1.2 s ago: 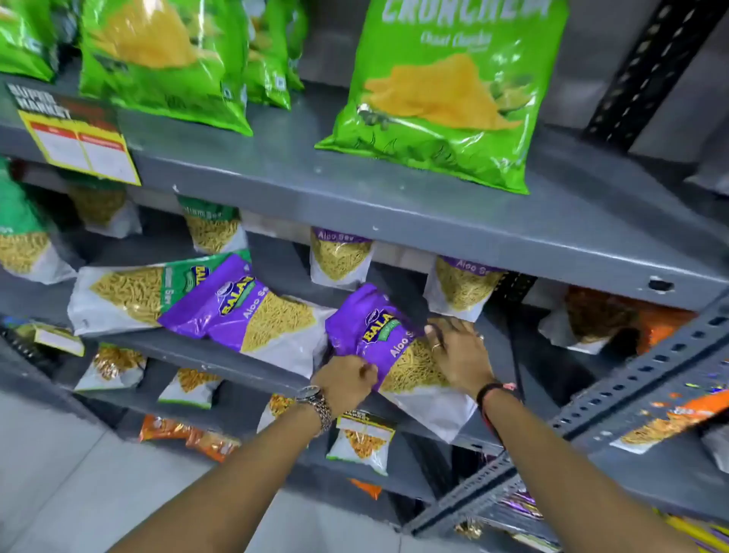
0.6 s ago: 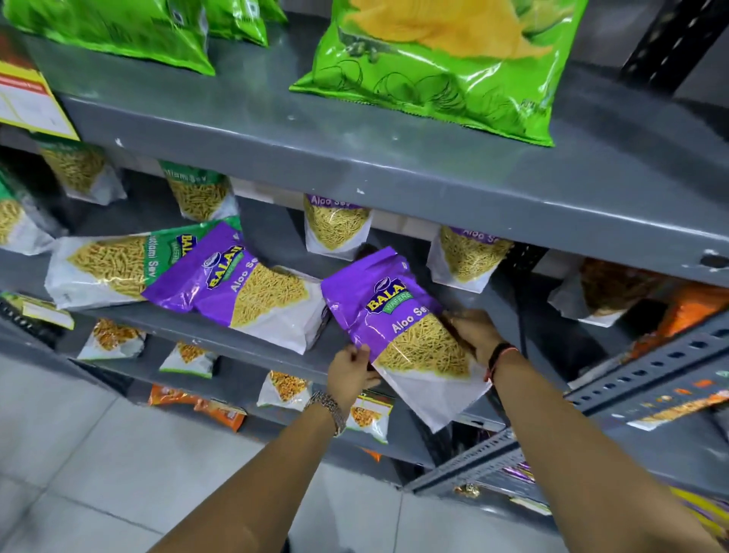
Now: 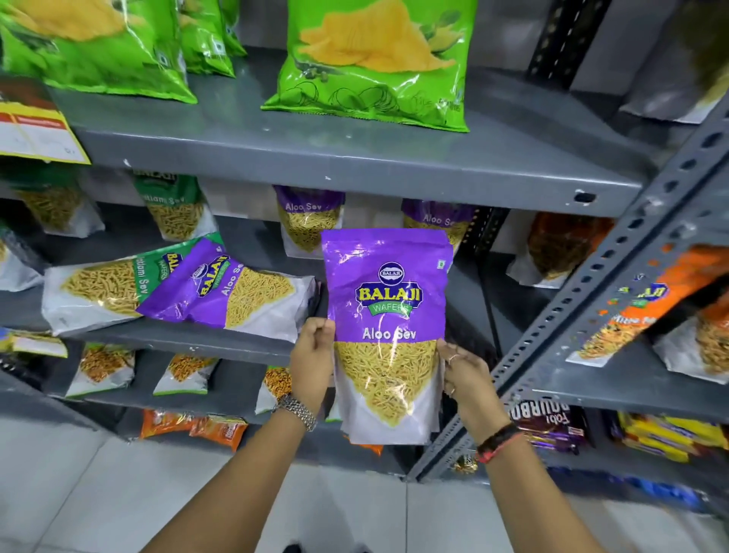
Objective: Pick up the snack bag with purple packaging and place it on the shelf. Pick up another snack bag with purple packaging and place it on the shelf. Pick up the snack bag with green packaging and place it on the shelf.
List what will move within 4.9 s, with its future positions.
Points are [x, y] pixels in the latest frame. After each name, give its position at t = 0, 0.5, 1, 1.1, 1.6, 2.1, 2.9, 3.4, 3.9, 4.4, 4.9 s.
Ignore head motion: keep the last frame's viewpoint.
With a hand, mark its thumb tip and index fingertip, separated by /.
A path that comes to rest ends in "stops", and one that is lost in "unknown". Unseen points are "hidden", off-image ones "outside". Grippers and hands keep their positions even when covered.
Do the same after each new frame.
purple Aloo Sev snack bag: [387, 336] [392, 317] [427, 271] stops
purple Aloo Sev snack bag: [231, 294] [231, 294] [231, 294] [231, 294] [231, 294] [231, 291] [233, 306] [261, 319] [292, 257] [285, 256] [285, 256]
left hand: [331, 322]/[337, 330] [336, 301]/[343, 308] [382, 247]/[386, 251] [383, 249]/[385, 253] [309, 334]/[319, 332] [228, 329]/[242, 335] [200, 320]/[204, 330] [221, 317]/[224, 330] [259, 246]/[257, 255] [215, 259]/[229, 255] [132, 246]/[147, 252]
right hand: [436, 344]/[424, 346] [443, 331]/[435, 335] [465, 285]/[465, 275] [462, 286]/[464, 276] [391, 332]/[381, 327] [276, 261]/[283, 273] [299, 332]/[289, 341] [315, 366]/[305, 369] [347, 284]/[342, 284] [336, 326]/[337, 316] [170, 318]/[170, 316]

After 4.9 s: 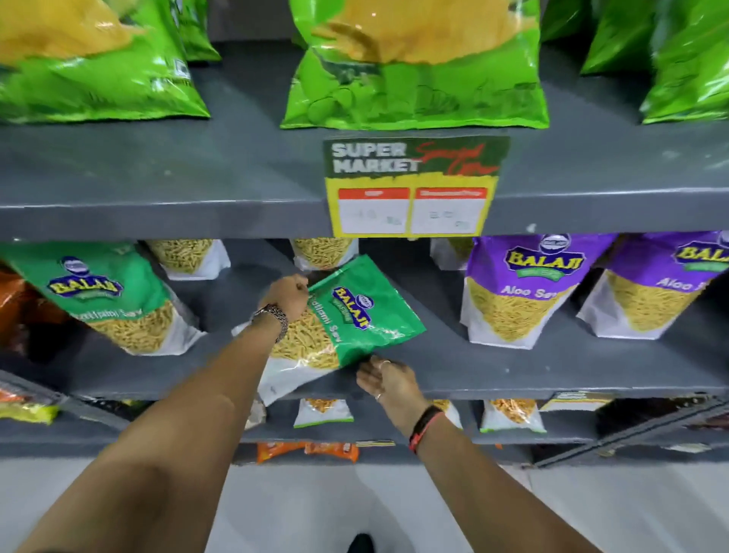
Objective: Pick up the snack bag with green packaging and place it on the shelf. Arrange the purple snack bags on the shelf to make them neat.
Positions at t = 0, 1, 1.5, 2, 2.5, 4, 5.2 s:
purple Aloo Sev snack bag: [524, 290] [524, 290] [524, 290] [524, 290] [524, 290] [525, 287] [500, 276]
green Ratlami Sev snack bag: [328, 327] [403, 379] [425, 365] [365, 292] [359, 292] [307, 285] [307, 285]
left hand: [299, 287]/[307, 289] [353, 372]/[358, 382] [370, 357]/[378, 361] [323, 289]/[330, 296] [315, 313]/[330, 309] [470, 304]/[466, 307] [594, 327]/[600, 327]
right hand: [371, 365]/[363, 361] [461, 405]/[457, 402] [485, 389]/[480, 387] [417, 297]/[416, 294] [409, 305]/[395, 310] [552, 315]/[541, 321] [715, 310]/[693, 314]

